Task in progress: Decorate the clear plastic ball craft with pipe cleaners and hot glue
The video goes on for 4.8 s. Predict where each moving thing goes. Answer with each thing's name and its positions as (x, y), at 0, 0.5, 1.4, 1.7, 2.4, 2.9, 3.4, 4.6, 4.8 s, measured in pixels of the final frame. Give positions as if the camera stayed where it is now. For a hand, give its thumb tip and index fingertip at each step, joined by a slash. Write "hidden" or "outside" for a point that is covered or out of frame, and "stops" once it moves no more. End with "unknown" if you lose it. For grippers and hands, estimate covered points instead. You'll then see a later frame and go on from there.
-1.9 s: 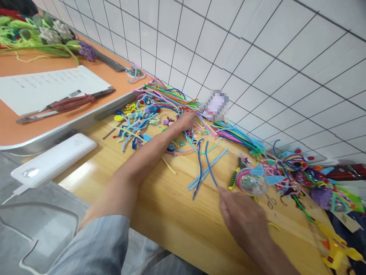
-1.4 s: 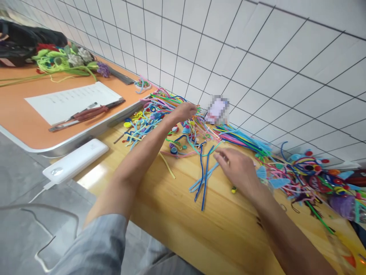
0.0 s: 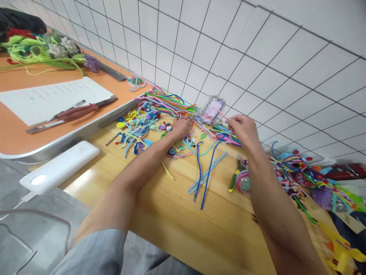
light pink pipe cleaner: (222, 116) (215, 131) (207, 164) (211, 170) (198, 172) (187, 174) stops
left hand: (190, 125)/(191, 123) (213, 142)/(206, 143) (201, 160)/(195, 157) (202, 158)/(200, 160) (206, 157)/(201, 149) (172, 114)/(173, 111) unknown
right hand: (227, 122)/(225, 125) (214, 122)/(215, 125) (205, 186)/(207, 176) (201, 182)/(200, 174) (183, 170)/(188, 159) (198, 169)/(198, 158) (200, 170)/(198, 161) (183, 99)/(183, 108) (192, 95)/(191, 104)

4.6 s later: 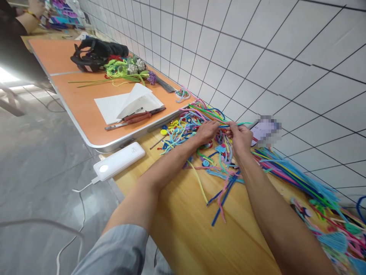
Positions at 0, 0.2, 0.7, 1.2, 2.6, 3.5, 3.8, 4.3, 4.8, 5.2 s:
blue and mint green pipe cleaner pair: (228, 125) (238, 125) (311, 150) (288, 180) (221, 194) stops
light blue pipe cleaner: hidden hidden hidden hidden (191, 106) (197, 134) (216, 150) (242, 151) (238, 176) (230, 181)
left hand: (217, 129)/(218, 129) (209, 127)/(212, 127) (216, 116)/(215, 118) (257, 183)/(250, 185) (192, 108)/(188, 111) (202, 129)/(200, 130) (209, 144)/(206, 144) (195, 140)/(195, 142) (187, 113)/(188, 114) (189, 113)/(187, 111)
right hand: (231, 117)/(228, 126) (246, 115)/(240, 124) (355, 137)/(326, 147) (331, 167)/(302, 170) (229, 191)/(225, 188) (230, 192)/(226, 188) (218, 156)/(216, 151) (263, 146)/(255, 149) (250, 170)/(253, 164) (237, 175)/(236, 168)

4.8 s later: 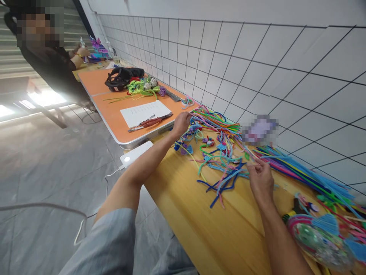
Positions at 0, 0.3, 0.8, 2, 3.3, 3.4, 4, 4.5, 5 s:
light blue pipe cleaner: (236, 169) (228, 173) (226, 173) hidden hidden hidden hidden hidden hidden
light blue pipe cleaner: hidden hidden hidden (199, 133) (262, 162) (263, 163) (250, 171) (234, 181) (240, 168)
left hand: (189, 118)/(191, 118) (192, 118)/(190, 116) (195, 111)/(192, 111) (202, 113)/(201, 115) (270, 160)/(257, 166) (270, 160)/(257, 167) (230, 170)/(227, 175) (229, 183)/(218, 174) (234, 187)/(232, 171)
right hand: (246, 163)/(251, 159) (234, 167)/(235, 163) (234, 167)/(232, 165) (211, 152)/(207, 156) (285, 150)/(268, 152) (288, 150)/(271, 152) (281, 147)/(270, 152) (244, 158)/(244, 161) (241, 171)/(241, 165)

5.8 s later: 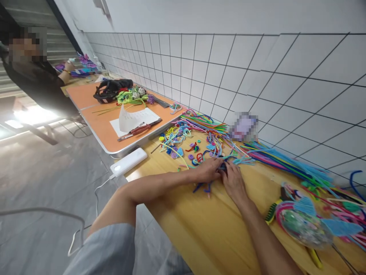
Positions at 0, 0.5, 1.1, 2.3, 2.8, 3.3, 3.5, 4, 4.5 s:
dark blue pipe cleaner: hidden hidden hidden (208, 94) (225, 118) (244, 136) (241, 158) (234, 175) (221, 173)
right hand: (221, 169)/(221, 161) (224, 168)/(226, 161) (223, 169)/(224, 162) (215, 108)/(214, 112) (229, 134)/(228, 143) (234, 151)/(232, 164) (230, 161)/(224, 170) (222, 180)/(218, 190) (219, 181)/(223, 171)

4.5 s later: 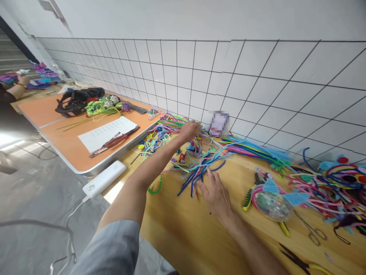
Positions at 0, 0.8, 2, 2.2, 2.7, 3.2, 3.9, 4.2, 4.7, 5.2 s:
bundle of multicolored pipe cleaners: (177, 125) (185, 121) (188, 127) (176, 127) stops
hot pink pipe cleaner: hidden hidden hidden hidden hidden hidden (168, 104) (161, 96) (183, 120) (188, 122)
right hand: (200, 179)/(203, 169) (202, 178)/(200, 174) (201, 179)/(199, 176) (201, 180)/(199, 176) (201, 179)/(199, 177) (202, 180)/(199, 177) (202, 180)/(198, 177) (202, 180)/(198, 177) (205, 178)/(203, 175) (186, 123)/(190, 120)

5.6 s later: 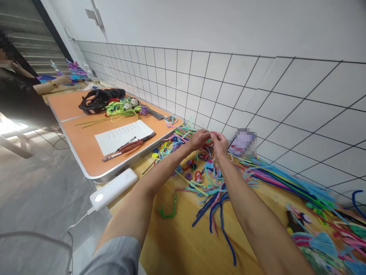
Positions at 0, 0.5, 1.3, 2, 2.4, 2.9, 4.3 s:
hot pink pipe cleaner: (208, 134) (207, 138) (225, 128) (266, 192) outside outside outside
left hand: (210, 135)/(210, 139) (208, 138)/(209, 140) (196, 136)/(196, 136) (328, 195)/(276, 194) outside outside outside
right hand: (211, 132)/(211, 132) (208, 134)/(208, 134) (246, 117)/(243, 122) outside/(330, 169) outside/(351, 267) outside outside

